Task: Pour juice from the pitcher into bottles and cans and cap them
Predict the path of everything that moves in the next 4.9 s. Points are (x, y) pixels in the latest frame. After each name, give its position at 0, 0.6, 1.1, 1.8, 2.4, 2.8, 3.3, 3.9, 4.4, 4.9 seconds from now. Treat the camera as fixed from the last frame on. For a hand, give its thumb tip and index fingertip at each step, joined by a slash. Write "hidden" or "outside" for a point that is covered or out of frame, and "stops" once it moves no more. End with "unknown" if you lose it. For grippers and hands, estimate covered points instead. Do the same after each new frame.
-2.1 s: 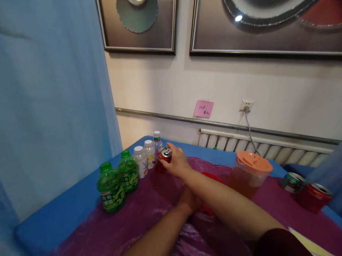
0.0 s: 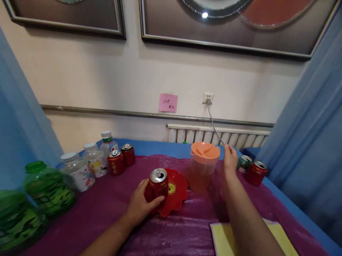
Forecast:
red drink can: (159, 185) (160, 186) (163, 187) (167, 190) stops
clear pitcher with orange lid: (203, 167) (203, 169) (205, 172) (203, 180) (200, 184) stops
left hand: (163, 195)/(158, 180) (165, 197)/(159, 180) (167, 200)/(161, 180) (170, 207)/(164, 184) (171, 208)/(165, 186) stops
right hand: (225, 143)/(224, 145) (220, 149)/(218, 157) (215, 145)/(220, 154) (205, 152)/(213, 160) (202, 154)/(211, 162) stops

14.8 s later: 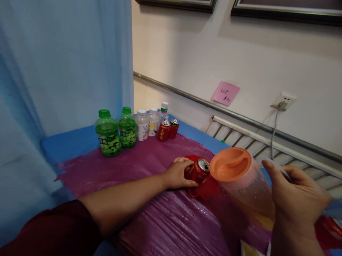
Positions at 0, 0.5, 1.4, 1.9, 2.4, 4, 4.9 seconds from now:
clear pitcher with orange lid: (245, 186) (245, 187) (245, 186) (245, 186) (245, 185) (239, 178) (250, 177)
left hand: (198, 188)/(197, 167) (198, 188)/(197, 167) (198, 188)/(197, 166) (198, 188)/(196, 166) (198, 188)/(197, 166) (197, 186)/(196, 165) (197, 181)/(197, 160)
right hand: (266, 160)/(272, 172) (267, 159)/(272, 173) (265, 159)/(272, 172) (266, 159)/(272, 172) (265, 159)/(271, 172) (269, 158)/(266, 171) (289, 168)/(277, 170)

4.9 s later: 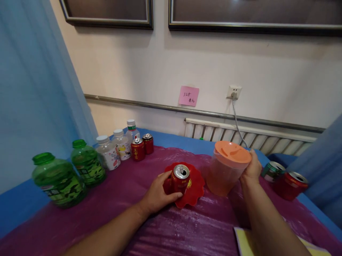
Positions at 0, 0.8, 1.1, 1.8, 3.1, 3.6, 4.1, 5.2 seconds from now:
red drink can: (180, 180) (180, 179) (180, 179) (269, 192) (305, 202) stops
red drink can: (138, 149) (138, 149) (138, 149) (138, 149) (138, 149) (133, 154) (137, 148) (177, 179)
left hand: (181, 195)/(178, 172) (182, 193)/(178, 171) (183, 193)/(179, 171) (179, 181)/(176, 162) (174, 184)/(174, 171) unknown
right hand: (251, 150)/(245, 155) (176, 186)/(181, 162) (175, 189)/(177, 169) (266, 192)/(277, 181) (199, 217)/(196, 195) (125, 154)/(133, 143) (135, 155)/(136, 139) (182, 187)/(177, 158)

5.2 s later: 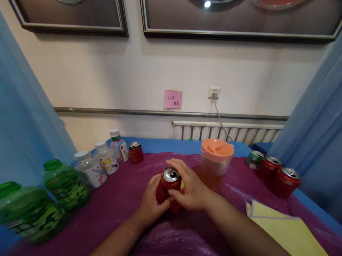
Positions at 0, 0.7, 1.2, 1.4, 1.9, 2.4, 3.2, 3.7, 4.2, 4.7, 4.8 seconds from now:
red drink can: (169, 185) (167, 177) (169, 178) (171, 178) (175, 180) (177, 182) (178, 183) stops
clear pitcher with orange lid: (215, 164) (214, 164) (212, 165) (209, 165) (212, 173) (209, 179) (208, 183) stops
left hand: (174, 195)/(170, 175) (170, 189)/(164, 174) (172, 190)/(166, 176) (173, 192)/(166, 177) (176, 197)/(169, 179) (178, 201)/(172, 184) (179, 202)/(172, 186) (180, 203)/(173, 187) (180, 204)/(174, 185) stops
right hand: (174, 192)/(165, 164) (232, 144)/(227, 148) (230, 145)/(227, 153) (224, 143)/(228, 153) (221, 143)/(228, 153) (216, 148)/(224, 155) (214, 151)/(226, 159) stops

